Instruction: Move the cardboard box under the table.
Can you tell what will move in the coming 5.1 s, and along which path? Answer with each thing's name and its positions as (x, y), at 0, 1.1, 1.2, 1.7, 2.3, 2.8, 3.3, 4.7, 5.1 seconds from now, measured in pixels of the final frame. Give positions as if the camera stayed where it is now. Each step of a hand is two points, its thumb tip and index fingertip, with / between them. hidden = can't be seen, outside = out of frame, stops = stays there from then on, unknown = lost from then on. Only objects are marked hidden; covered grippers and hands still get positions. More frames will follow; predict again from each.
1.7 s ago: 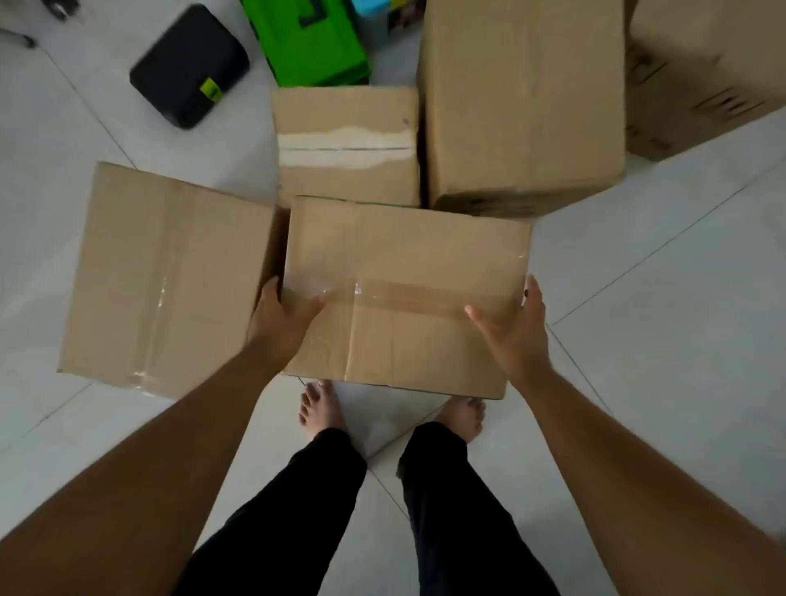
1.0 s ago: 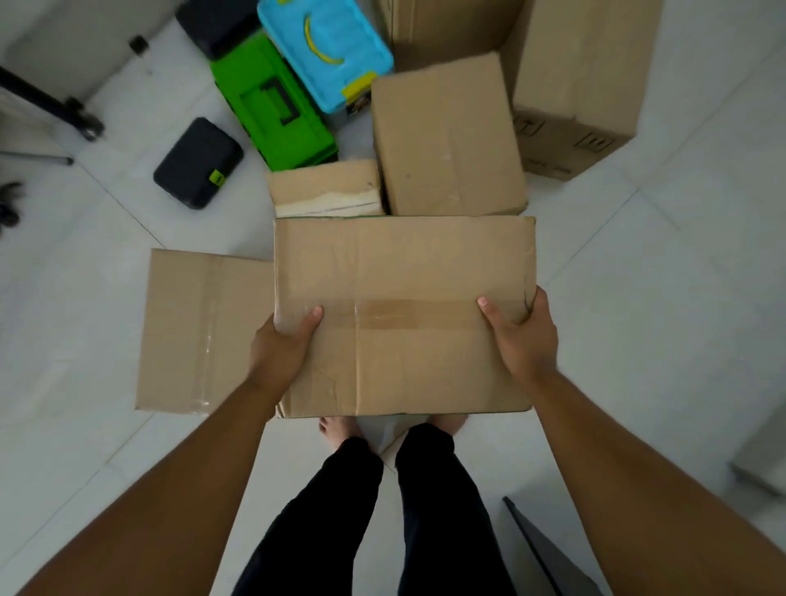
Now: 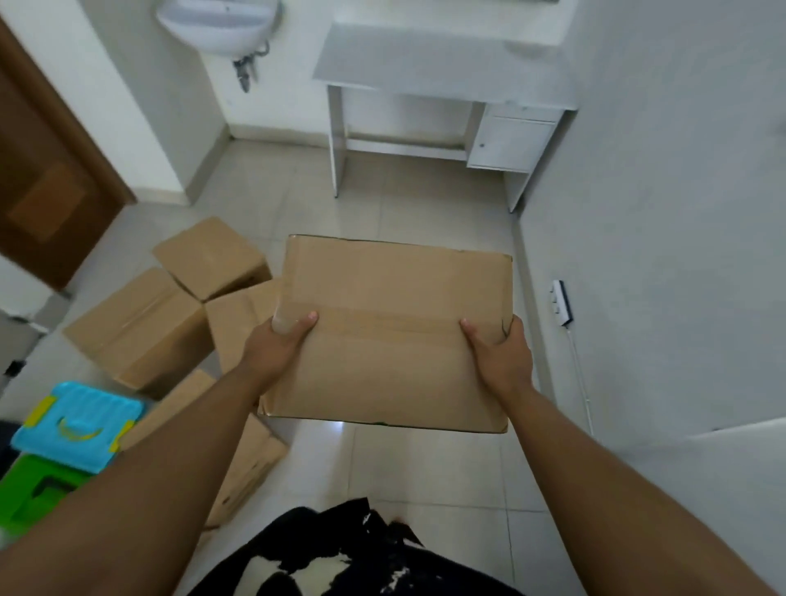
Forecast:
cardboard box with green stripe and ABC print: (391, 332) (502, 134) (509, 128) (513, 120) (496, 176) (487, 207) (480, 191) stops
left hand: (316, 310)/(303, 318) (470, 101)/(453, 122) (478, 95)/(460, 117) (487, 91)/(470, 110) (478, 153)/(464, 164) (470, 187)/(458, 193) (474, 164)/(465, 166) (399, 234)/(392, 238) (337, 369)/(327, 379)
right hand: (464, 316)/(496, 314) (551, 122)/(568, 140) (557, 115)/(573, 135) (555, 109)/(568, 130) (528, 174)/(539, 186) (514, 208)/(525, 217) (523, 179)/(536, 187) (446, 158)/(439, 154) (377, 236)/(363, 227)

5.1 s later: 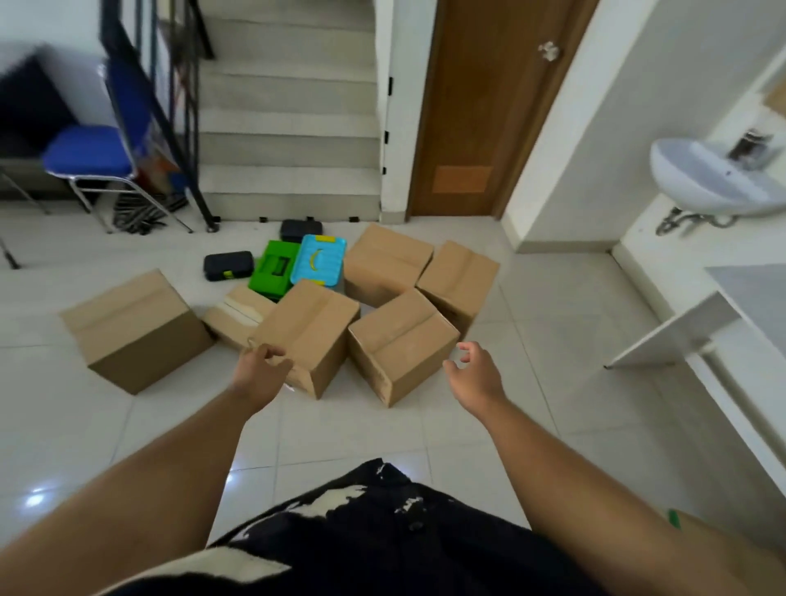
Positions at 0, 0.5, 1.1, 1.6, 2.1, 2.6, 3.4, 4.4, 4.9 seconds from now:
plain wide cardboard box: (135, 328) (135, 328) (135, 328) (135, 328) (135, 328) (143, 334) (87, 239) (221, 259) (306, 405)
left hand: (288, 361)/(282, 357) (155, 360)/(151, 359) (23, 284)/(21, 288) outside outside (84, 316)/(71, 338) outside (151, 161)/(177, 177) (259, 281)/(283, 293)
right hand: (447, 361)/(459, 348) (311, 314)/(323, 303) (188, 228)/(197, 224) (119, 206)/(132, 202) (107, 223)/(125, 223) (146, 285)/(173, 286) (93, 187)/(115, 204) (149, 240)/(188, 287) (207, 471)/(249, 512)

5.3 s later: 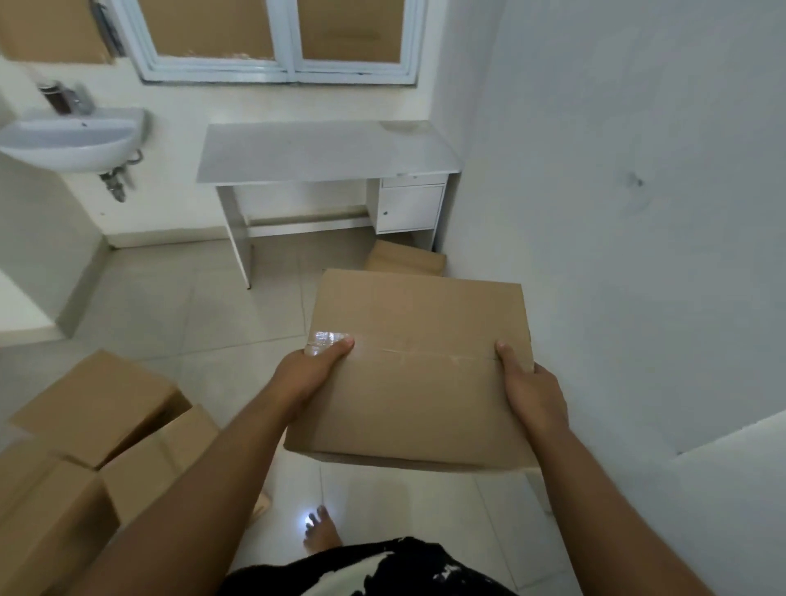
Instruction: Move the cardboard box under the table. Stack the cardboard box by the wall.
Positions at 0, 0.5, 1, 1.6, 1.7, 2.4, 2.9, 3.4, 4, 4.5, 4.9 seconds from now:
plain wide cardboard box: (415, 369) (421, 292) (411, 242) (406, 232) (409, 236) (413, 269) (410, 280) (409, 256) (408, 248) stops
left hand: (354, 335)/(336, 359) (377, 220)/(359, 241) (387, 169)/(371, 184) (375, 154)/(363, 172) (377, 159)/(365, 177) (391, 202)/(379, 216) (388, 214)/(378, 221) (382, 191)/(379, 195) (355, 192)/(352, 193) (357, 280)/(347, 282) (333, 378)/(326, 380)
right hand: (506, 336)/(506, 359) (488, 233)/(487, 262) (470, 166)/(470, 193) (440, 149)/(445, 171) (440, 150)/(445, 172) (437, 190)/(441, 201) (437, 209)/(445, 218) (436, 193)/(444, 193) (438, 188)/(442, 183) (432, 237)/(428, 231) (371, 271)/(361, 258)

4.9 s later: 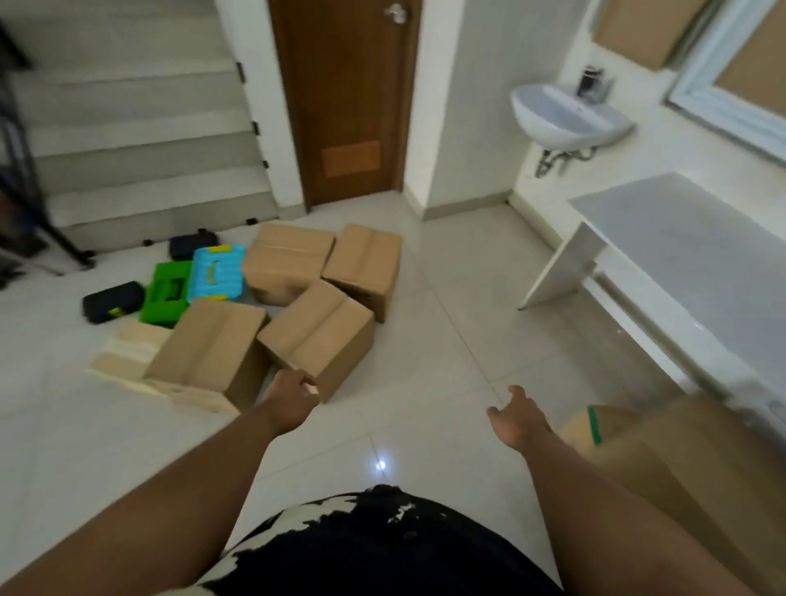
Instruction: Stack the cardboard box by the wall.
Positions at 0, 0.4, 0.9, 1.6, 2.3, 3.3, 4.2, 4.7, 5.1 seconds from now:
taped cardboard box: (211, 353) (211, 353) (211, 353) (211, 353) (211, 353) (214, 303) (435, 472) (493, 568) outside
left hand: (314, 398)/(314, 391) (81, 412)/(74, 406) (2, 357)/outside (48, 278)/(49, 276) (169, 325)/(159, 329) (144, 258)/(148, 263) (380, 393)/(382, 386) (524, 494)/(504, 479) (532, 536)/(513, 529)
right hand: (492, 408)/(515, 390) (237, 369)/(278, 335) (179, 314)/(213, 289) (164, 255)/(201, 246) (213, 327)/(247, 336) (196, 283)/(218, 296) (408, 518)/(423, 539) outside outside

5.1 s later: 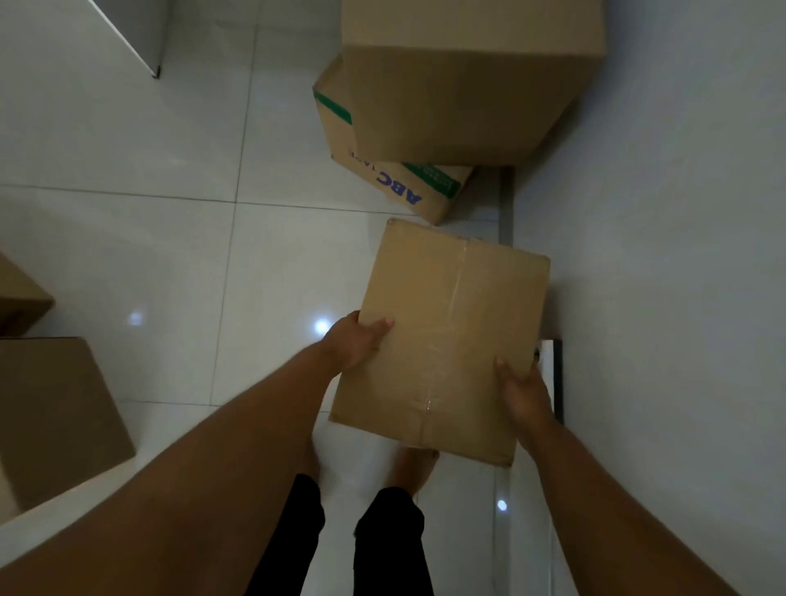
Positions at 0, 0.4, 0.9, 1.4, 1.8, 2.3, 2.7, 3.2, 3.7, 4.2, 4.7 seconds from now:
taped cardboard box: (442, 338) (462, 339) (482, 305) stops
taped cardboard box: (55, 418) (55, 418) (55, 418) (55, 418) (57, 414) (82, 382) (238, 297) (319, 297) (307, 293) stops
left hand: (396, 314)/(381, 322) (394, 323)/(384, 320) (44, 408)/(48, 405) outside outside outside (86, 339)/(110, 339) (221, 314)/(231, 313) (13, 391)/(34, 392) outside unknown
right hand: (500, 354)/(513, 354) (488, 361)/(516, 365) (293, 353)/(312, 335) outside outside (4, 406)/(37, 376) (220, 313)/(249, 291) (340, 312)/(359, 295) (260, 382)/(295, 354) outside outside

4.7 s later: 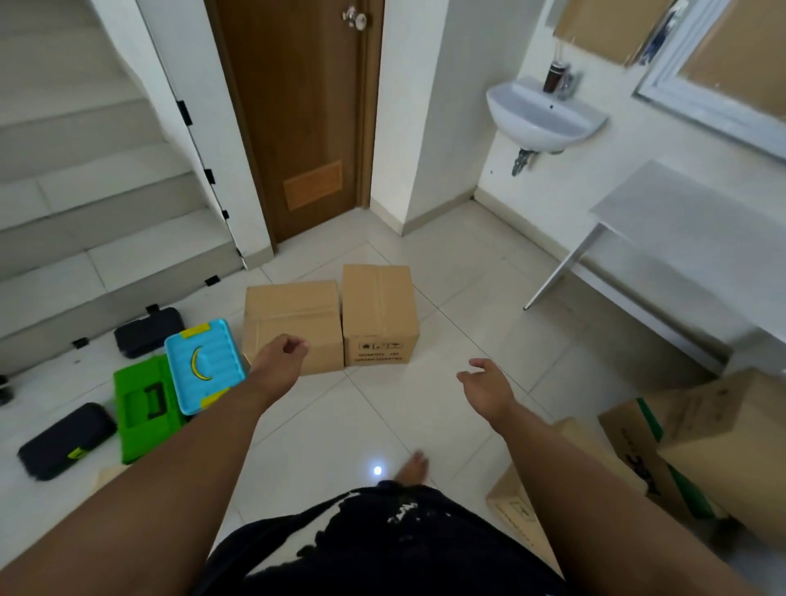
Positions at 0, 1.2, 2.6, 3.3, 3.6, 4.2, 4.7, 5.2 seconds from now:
taped cardboard box with black printed symbols: (379, 312) (379, 312) (397, 261) (497, 219) (548, 310) outside outside outside
left hand: (306, 342)/(306, 344) (351, 258)/(349, 259) (377, 218)/(357, 216) (468, 140)/(454, 125) (523, 222)/(512, 194) outside/(635, 533) outside outside
right hand: (463, 375)/(469, 365) (421, 261)/(431, 273) (419, 221)/(431, 232) (519, 179)/(544, 210) (580, 290)/(604, 337) outside outside outside

